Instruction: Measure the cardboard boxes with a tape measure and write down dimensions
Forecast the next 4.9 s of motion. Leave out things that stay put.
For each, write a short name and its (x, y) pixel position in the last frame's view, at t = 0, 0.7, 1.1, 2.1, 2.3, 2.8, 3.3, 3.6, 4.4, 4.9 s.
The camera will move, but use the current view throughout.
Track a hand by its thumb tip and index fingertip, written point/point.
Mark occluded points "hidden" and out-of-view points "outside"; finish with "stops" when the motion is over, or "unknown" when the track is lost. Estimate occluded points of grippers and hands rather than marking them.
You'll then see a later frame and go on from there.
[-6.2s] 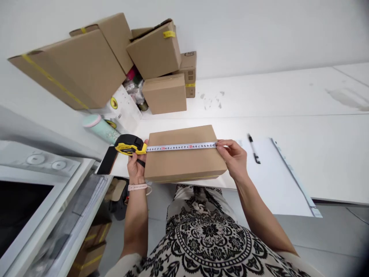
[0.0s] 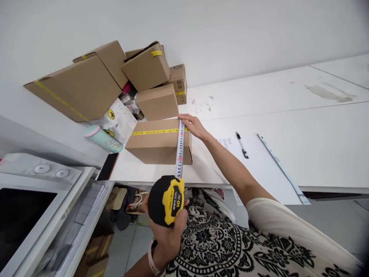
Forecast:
brown cardboard box with yellow tape stripe: (159, 141) (159, 141) (159, 141) (159, 141) (159, 141) (159, 141) (158, 139) (164, 134) (170, 124) (167, 125)
yellow and black tape measure: (167, 201) (170, 202) (164, 203) (164, 205) (154, 199) (139, 172) (129, 152) (123, 142) (149, 114) (160, 120)
black and clear pen: (242, 145) (242, 145) (242, 145) (242, 145) (242, 145) (242, 145) (242, 145) (242, 145) (238, 137) (241, 146)
left hand: (179, 206)/(157, 190) (186, 210)/(160, 194) (178, 210)/(151, 192) (176, 211)/(149, 195) (166, 202)/(145, 189) unknown
right hand: (182, 120)/(175, 119) (184, 111)/(176, 118) (184, 115)/(176, 119) (185, 114)/(176, 119) (187, 112)/(179, 114) (190, 147)/(194, 123) (182, 155)/(188, 138) (188, 128)/(192, 128) (230, 141)/(237, 138) (242, 143)/(235, 138)

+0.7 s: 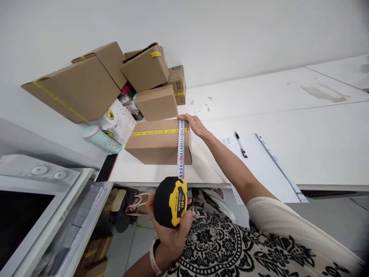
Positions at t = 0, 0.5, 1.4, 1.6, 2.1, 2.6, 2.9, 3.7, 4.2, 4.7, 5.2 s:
brown cardboard box with yellow tape stripe: (159, 142) (159, 142) (159, 142) (159, 142) (159, 142) (157, 139) (164, 135) (169, 124) (166, 125) stops
yellow and black tape measure: (171, 202) (165, 203) (165, 205) (154, 199) (139, 172) (128, 152) (123, 142) (149, 114) (159, 121) (155, 120) (155, 120)
black and clear pen: (241, 145) (241, 145) (241, 145) (241, 145) (241, 145) (241, 145) (241, 145) (237, 136) (241, 146) (239, 143) (253, 131)
left hand: (187, 209)/(161, 193) (179, 209)/(151, 192) (177, 210)/(150, 194) (166, 201)/(145, 189) unknown
right hand: (184, 111)/(175, 119) (184, 115)/(175, 119) (184, 114)/(176, 119) (186, 112)/(179, 114) (190, 146)/(194, 122) (181, 155)/(187, 138) (188, 128)/(192, 128) (230, 140)/(236, 138) (241, 142)/(234, 138) (238, 139)/(242, 138) (230, 134)/(232, 138)

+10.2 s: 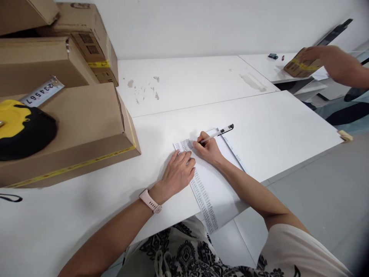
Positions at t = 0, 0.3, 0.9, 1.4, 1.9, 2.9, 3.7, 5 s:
yellow and black tape measure: (24, 129) (24, 129) (24, 129) (24, 129) (24, 129) outside (4, 121) outside
black and clear pen: (217, 134) (216, 134) (216, 133) (217, 134) (206, 154) (189, 154) stops
left hand: (194, 166)/(194, 162) (194, 166)/(194, 162) (194, 166)/(194, 162) (194, 166)/(194, 162) (193, 166)/(194, 162) outside outside/(11, 99) outside
right hand: (193, 143)/(200, 145) (193, 143)/(201, 145) (194, 143)/(201, 145) (194, 143)/(202, 145) (200, 138)/(192, 135) (194, 133)/(188, 128) (111, 143)/(120, 116) (83, 138)/(95, 114)

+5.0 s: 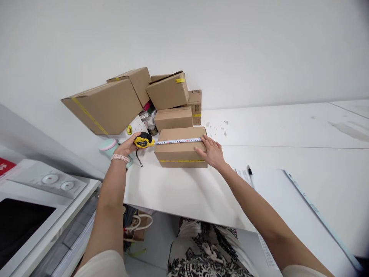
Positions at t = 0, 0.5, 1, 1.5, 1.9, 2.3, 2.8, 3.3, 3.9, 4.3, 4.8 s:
yellow and black tape measure: (144, 141) (143, 140) (142, 156) (198, 184) (201, 184) (207, 195) (207, 200) (208, 206) (150, 181) (155, 171) (135, 152)
left hand: (143, 132)/(145, 135) (143, 132)/(145, 137) (140, 152)/(143, 150) (199, 178)/(203, 176) (204, 176)/(206, 177) (208, 189)/(210, 186) (209, 195)/(210, 192) (210, 201)/(212, 196) (151, 184)/(150, 174) (150, 176)/(154, 162) (131, 151)/(136, 144)
right hand: (195, 147)/(200, 138) (195, 147)/(199, 138) (211, 127)/(213, 118) (201, 125)/(196, 123) (199, 127)/(196, 128) (195, 130)/(196, 130) (197, 132)/(197, 132) (199, 131)/(198, 134) (220, 153)/(213, 155) (205, 161)/(201, 159) (204, 176)/(202, 172)

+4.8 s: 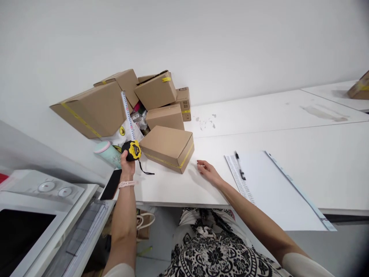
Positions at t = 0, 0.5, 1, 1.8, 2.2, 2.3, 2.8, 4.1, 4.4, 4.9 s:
brown cardboard box with yellow tape stripe: (167, 148) (175, 148) (185, 164) (174, 152) (174, 152) (174, 152) (174, 152) (174, 152) (174, 152) (179, 150)
yellow and black tape measure: (131, 151) (137, 154) (147, 165) (160, 202) (154, 207) (154, 210) (154, 211) (136, 168) (133, 161) (140, 155)
black and clear pen: (240, 165) (240, 165) (240, 165) (240, 165) (240, 165) (240, 165) (240, 165) (277, 162) (233, 168) (213, 160)
left hand: (126, 150)/(130, 143) (126, 154)/(133, 146) (136, 167)/(143, 152) (157, 192)/(167, 198) (151, 196)/(161, 203) (151, 199)/(161, 206) (150, 201)/(161, 204) unknown
right hand: (197, 165)/(196, 162) (198, 161)/(199, 147) (205, 144)/(205, 135) (196, 140)/(192, 125) (196, 140)/(190, 131) (197, 140)/(190, 132) (197, 139)/(189, 132) (245, 166)/(237, 160) (218, 169)/(220, 162) (211, 152)/(209, 154)

